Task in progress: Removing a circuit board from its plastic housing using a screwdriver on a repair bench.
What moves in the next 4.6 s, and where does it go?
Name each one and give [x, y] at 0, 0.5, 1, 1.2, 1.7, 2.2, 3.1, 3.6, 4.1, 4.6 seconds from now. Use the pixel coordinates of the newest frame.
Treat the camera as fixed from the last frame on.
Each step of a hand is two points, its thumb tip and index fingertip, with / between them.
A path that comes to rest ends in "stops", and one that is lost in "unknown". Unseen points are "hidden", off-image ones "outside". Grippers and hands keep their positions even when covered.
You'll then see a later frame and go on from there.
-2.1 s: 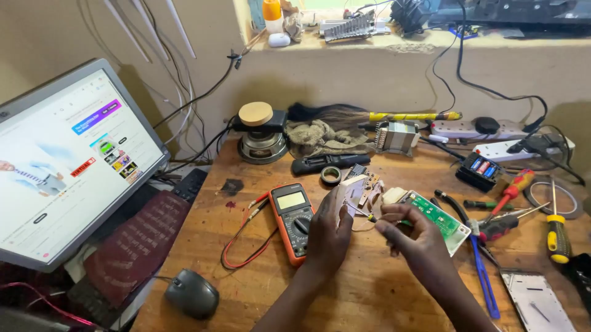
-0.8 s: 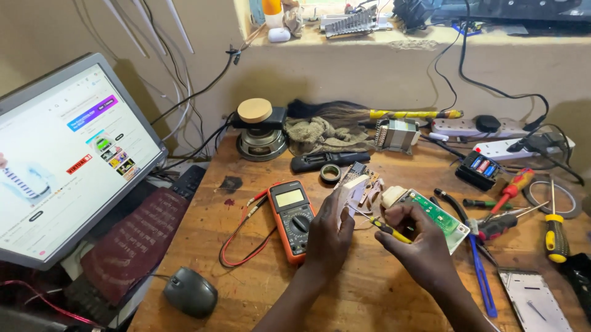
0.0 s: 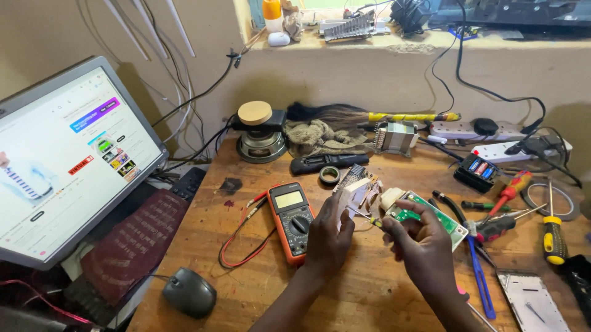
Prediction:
white plastic cover with dark red panel: [351, 196] [351, 196] [351, 197] [352, 197] [354, 196] [357, 201] [363, 203] [363, 215] stops
small yellow and black screwdriver: [378, 223] [383, 227] [378, 227] [375, 227] [377, 225] [379, 231] [373, 232] [396, 238] [386, 228] [385, 228]
left hand: [345, 214]/[342, 190] [344, 210]/[339, 188] [344, 210]/[338, 188] [345, 212]/[341, 190] [344, 211]/[340, 191] [348, 215]/[345, 193] [354, 216]/[354, 195] stops
right hand: [386, 220]/[395, 207] [376, 233]/[387, 222] [375, 237]/[385, 228] [384, 226]/[376, 216] [371, 235]/[379, 223] [369, 236]/[381, 230] [370, 236]/[371, 242] [395, 216]/[374, 234] [379, 235]/[385, 226] [379, 237]/[382, 224]

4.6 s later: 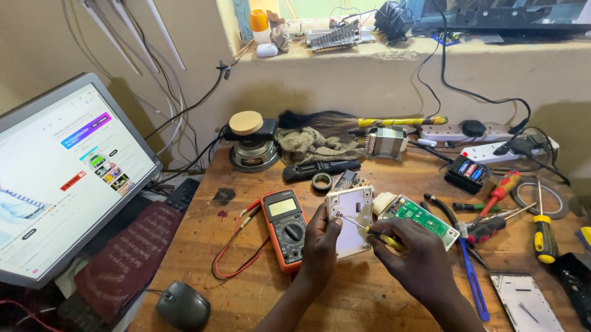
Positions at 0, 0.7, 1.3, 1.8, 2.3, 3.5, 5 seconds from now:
white plastic cover with dark red panel: [351, 221] [350, 205] [360, 230] [386, 226] [372, 222] stops
small yellow and black screwdriver: [375, 233] [368, 233] [408, 220] [406, 221] hidden hidden [402, 256]
left hand: [341, 220]/[348, 202] [338, 224]/[343, 198] [345, 223]/[353, 203] [366, 244]/[380, 219] [373, 243]/[390, 235] [378, 239]/[372, 234] [377, 240]/[381, 232]
right hand: [370, 242]/[372, 230] [366, 240]/[367, 239] [387, 221]/[386, 216] [386, 221]/[384, 211] [430, 210]/[376, 215] [398, 212]/[378, 224] [410, 213]/[394, 225]

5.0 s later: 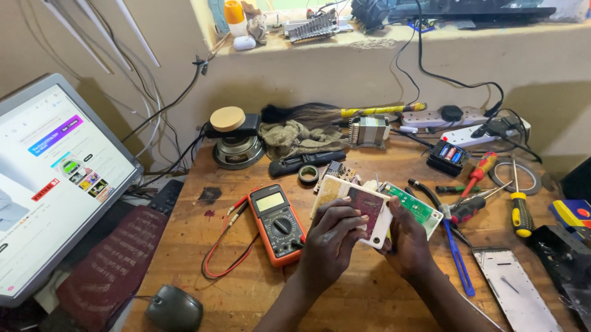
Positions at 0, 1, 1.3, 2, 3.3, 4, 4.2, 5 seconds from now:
white plastic cover with dark red panel: [353, 210] [355, 214] [356, 223] [384, 234] [362, 225] [370, 219] [376, 225] [373, 233]
small yellow and black screwdriver: [388, 242] [392, 234] [391, 234] [473, 203] [498, 220] stops
left hand: [362, 227]/[366, 220] [364, 232]/[368, 222] [349, 225]/[364, 231] [393, 266]/[377, 210] [363, 231]/[357, 209] [374, 240]/[370, 225] [369, 249]/[371, 245] [368, 249]/[367, 251]
right hand: [394, 199]/[379, 212] [393, 197]/[378, 217] [384, 200]/[372, 219] [473, 191]/[455, 183] [374, 225]/[378, 214] [381, 219]/[385, 232] [388, 219]/[375, 230] [393, 224]/[373, 216]

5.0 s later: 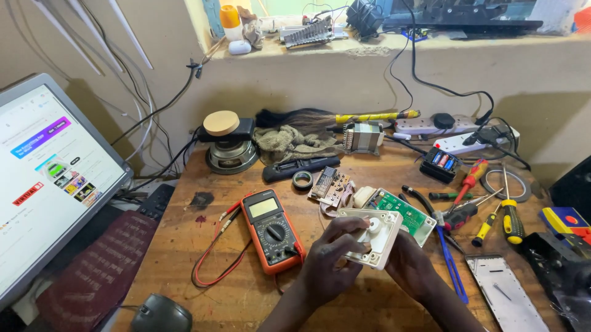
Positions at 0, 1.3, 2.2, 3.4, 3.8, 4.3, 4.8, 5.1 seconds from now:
white plastic cover with dark red panel: [368, 237] [371, 243] [356, 230] [388, 168] stops
white housing with green circuit board: [400, 215] [400, 215] [400, 215] [391, 214] [387, 209] [365, 255] stops
pink and black screwdriver: [436, 278] [436, 278] [436, 278] [436, 278] [436, 278] [425, 281] [415, 284] [409, 225]
left hand: [364, 252]/[363, 254] [373, 259]/[369, 261] [353, 235]/[345, 212] [352, 243]/[349, 218] [358, 234]/[345, 211] [346, 237]/[349, 218] [343, 237]/[338, 218] [348, 236]/[336, 211]
right hand: [388, 228]/[367, 220] [374, 248]/[389, 226] [363, 247]/[365, 215] [382, 217]/[403, 182] [387, 234]/[404, 183] [390, 254]/[386, 226] [402, 282]/[389, 250] [401, 219]/[390, 191]

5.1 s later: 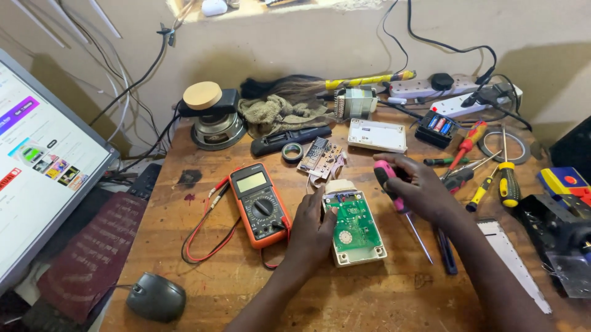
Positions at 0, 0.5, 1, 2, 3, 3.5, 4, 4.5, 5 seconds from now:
white housing with green circuit board: [353, 225] [352, 236] [356, 233] [358, 237] [361, 243] [356, 243] [353, 245] [359, 221] [363, 206]
pink and black screwdriver: [395, 196] [402, 191] [413, 194] [407, 203] [403, 202] [387, 205] [389, 203] [387, 179] [401, 160]
left hand: [332, 209]/[321, 184] [357, 234]/[348, 194] [365, 228]/[380, 216] [392, 230]/[387, 223] [393, 231]/[393, 222] [388, 232]/[384, 218] [403, 248]/[381, 222] [383, 268]/[383, 199] [388, 188]/[399, 181]
right hand: [388, 189]/[377, 160] [404, 177]/[401, 140] [417, 196]/[439, 161] [428, 149]/[381, 170] [416, 183]/[391, 164] [396, 185]/[378, 168] [384, 194]/[377, 169] [379, 175]/[375, 149] [418, 148]/[392, 120]

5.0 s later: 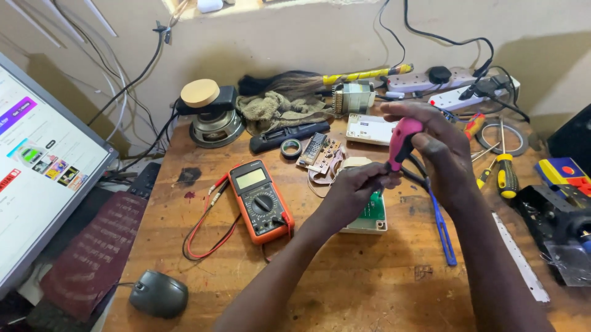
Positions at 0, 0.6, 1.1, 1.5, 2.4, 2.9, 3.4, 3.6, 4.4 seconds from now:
pink and black screwdriver: [400, 150] [423, 152] [451, 146] [506, 128] [510, 128] [553, 129] [541, 136] [501, 137] [370, 156]
flat white phone screen panel: [513, 255] [513, 255] [513, 255] [513, 255] [491, 257] [498, 256] [396, 270] [381, 277] [367, 252]
left hand: [387, 180]/[398, 173] [381, 198]/[383, 193] [387, 199]/[382, 196] [471, 238]/[475, 233] [456, 270]/[493, 225] [457, 270]/[493, 224] [375, 294]/[386, 249] [358, 296]/[374, 253] [354, 270]/[357, 245]
right hand: [416, 138]/[390, 111] [397, 138]/[406, 112] [437, 123]/[443, 106] [472, 117]/[481, 103] [475, 116]/[482, 106] [508, 111]/[525, 100] [493, 114]/[513, 97] [455, 120]/[466, 107] [369, 166]/[361, 157]

